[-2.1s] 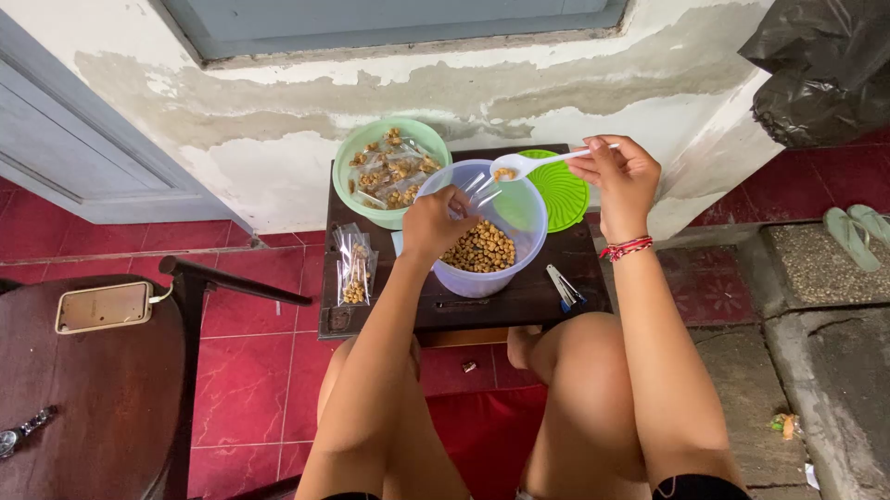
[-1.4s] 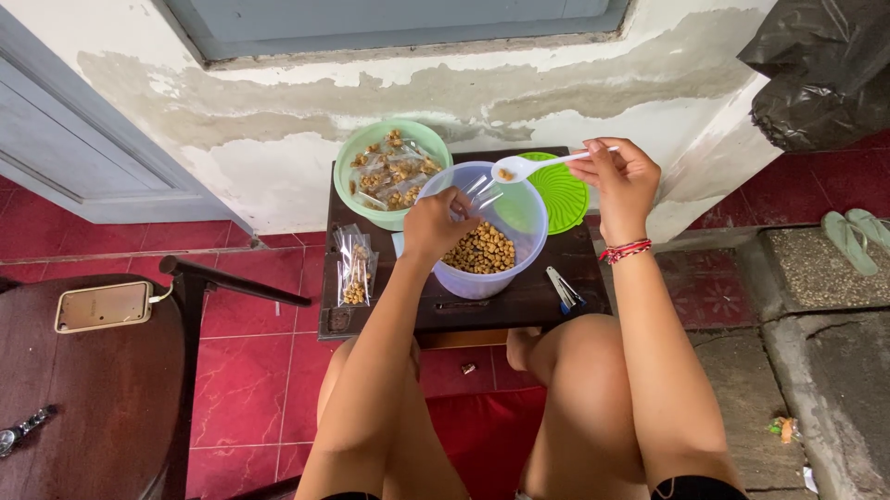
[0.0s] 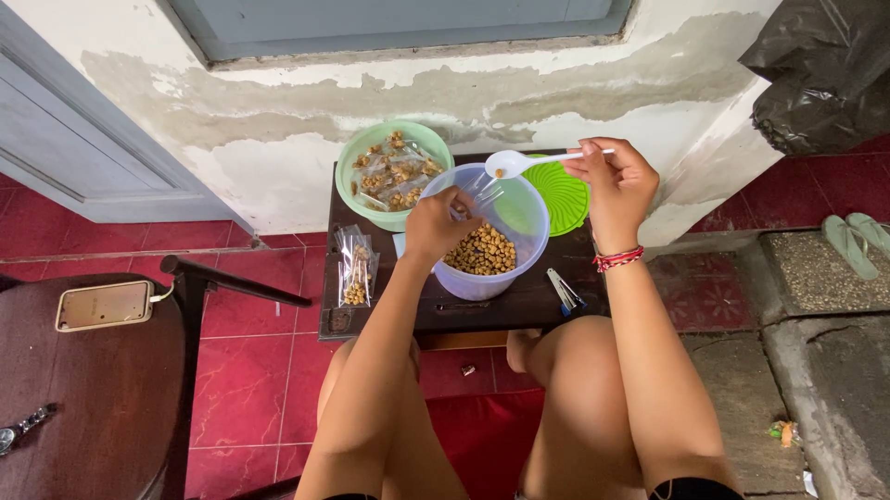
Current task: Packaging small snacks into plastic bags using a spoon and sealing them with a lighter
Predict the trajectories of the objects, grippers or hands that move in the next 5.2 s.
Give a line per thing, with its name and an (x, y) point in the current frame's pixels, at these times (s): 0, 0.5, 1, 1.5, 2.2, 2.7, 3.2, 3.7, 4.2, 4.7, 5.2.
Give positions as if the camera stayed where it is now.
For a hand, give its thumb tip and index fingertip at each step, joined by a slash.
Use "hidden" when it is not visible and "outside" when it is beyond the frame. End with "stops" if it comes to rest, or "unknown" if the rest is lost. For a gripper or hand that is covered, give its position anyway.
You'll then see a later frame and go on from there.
white plastic spoon: (537, 160) (538, 153) (482, 227) (491, 240) (480, 259) (482, 241) (505, 224) (525, 190) (544, 159) stops
small clear plastic bag: (480, 193) (469, 194) (466, 195) (458, 201) (464, 195) (445, 184) (450, 182) (452, 186) (464, 194) stops
left hand: (482, 220)/(471, 208) (482, 215)/(470, 203) (475, 210)/(458, 199) (476, 219)/(462, 207) (482, 217)/(464, 208) (468, 198)/(452, 191) (473, 195)/(458, 187) (467, 197)/(457, 190) (476, 207)/(464, 200) (485, 212)/(468, 207) (483, 209)/(466, 197)
right hand: (588, 144)/(582, 144) (582, 146)/(574, 146) (487, 215)/(480, 216) (479, 224)/(486, 228) (474, 249)/(469, 246) (495, 218)/(487, 218) (534, 196)/(527, 195) (567, 167)/(560, 167) (598, 149)/(589, 146) (600, 146)/(591, 146) (606, 145)/(597, 145)

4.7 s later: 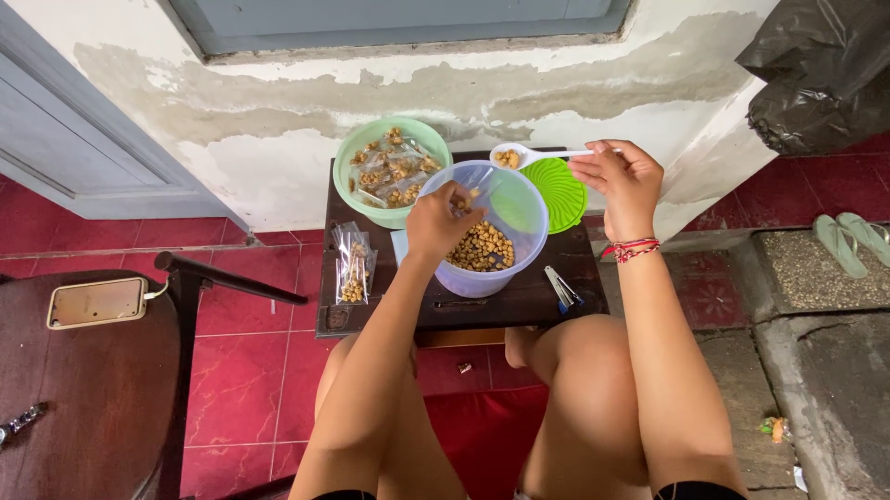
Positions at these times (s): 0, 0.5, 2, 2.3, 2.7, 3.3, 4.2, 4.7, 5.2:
left hand: (484, 209)/(467, 204) (483, 207)/(466, 194) (482, 215)/(473, 201) (481, 215)/(473, 202) (487, 218)/(478, 205) (491, 213)/(481, 204) stops

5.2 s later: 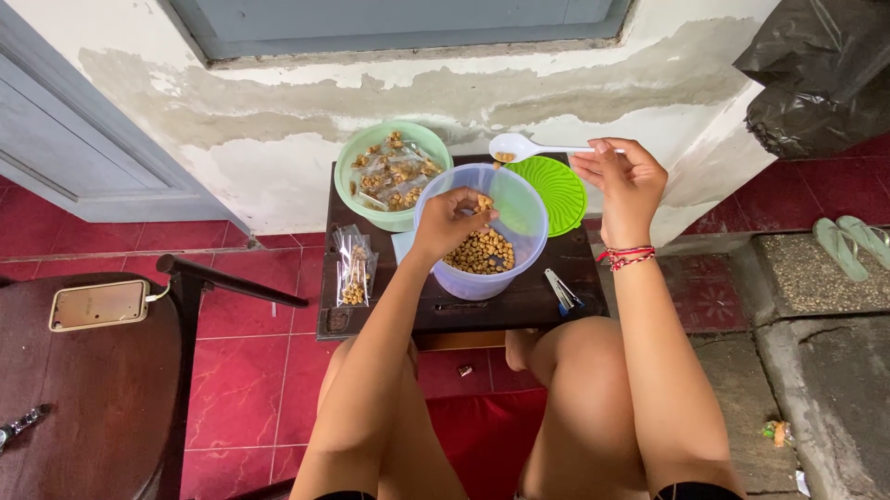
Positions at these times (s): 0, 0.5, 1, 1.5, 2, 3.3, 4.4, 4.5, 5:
white plastic spoon: (541, 149) (543, 145) (542, 146) (542, 146) (535, 149) (509, 185) (485, 251) stops
small clear plastic bag: (484, 196) (485, 194) (488, 196) (488, 196) (488, 197) (341, 241) (357, 260) (385, 255) (457, 232)
left hand: (495, 216)/(485, 204) (491, 210)/(487, 207) (499, 216)/(492, 208) (500, 221)/(493, 205) (500, 219)/(488, 203) (357, 252)/(347, 238) (374, 276)/(363, 259) (397, 267)/(386, 251) (466, 236)/(455, 221)
right hand: (600, 141)/(592, 142) (604, 142)/(597, 141) (603, 143)/(596, 141) (604, 143)/(597, 141) (597, 144)/(588, 142) (540, 169)/(535, 170) (481, 218)/(477, 210) (460, 225)/(452, 217) (459, 221)/(456, 208)

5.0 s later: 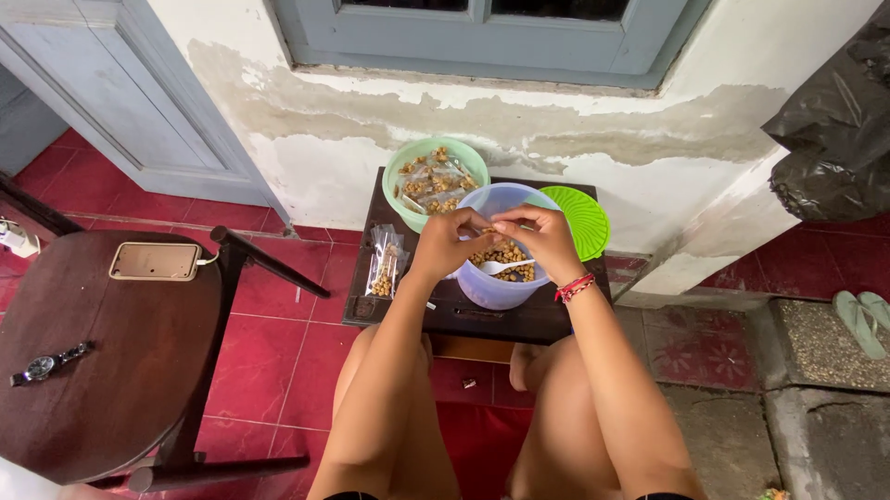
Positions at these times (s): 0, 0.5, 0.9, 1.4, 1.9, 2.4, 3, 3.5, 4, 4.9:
small clear plastic bag: (491, 236) (519, 232) (531, 232) (542, 232) (529, 226) (541, 219) (536, 221) (535, 218) (536, 219) (535, 227)
left hand: (499, 241)/(490, 227) (523, 226)/(519, 218) (531, 218)/(529, 215) (540, 219)/(541, 214) (520, 207)/(531, 199) (535, 203)/(543, 187) (528, 197)/(536, 191) (530, 202)/(533, 184) (528, 208)/(532, 198) (533, 211)/(538, 205)
right hand: (494, 227)/(494, 215) (525, 219)/(526, 213) (535, 215)/(536, 209) (544, 216)/(549, 207) (534, 214)/(535, 204) (555, 205)/(552, 192) (554, 203)/(549, 191) (551, 204)/(550, 193) (545, 207)/(546, 196) (544, 212)/(542, 205)

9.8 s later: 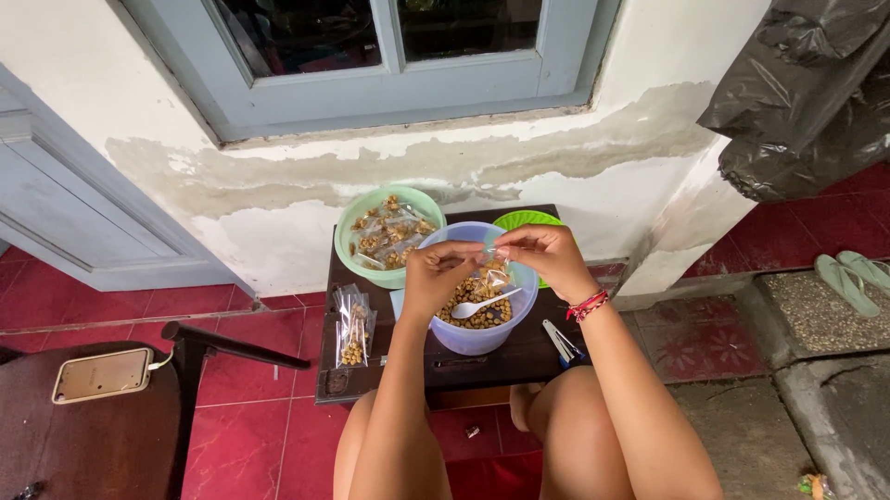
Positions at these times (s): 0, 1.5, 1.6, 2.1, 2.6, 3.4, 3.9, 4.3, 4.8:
left hand: (482, 262)/(483, 244) (480, 254)/(483, 241) (481, 255)/(484, 242) (474, 256)/(481, 240) (476, 263)/(487, 249) (478, 254)/(467, 218) (486, 252)/(490, 248) stops

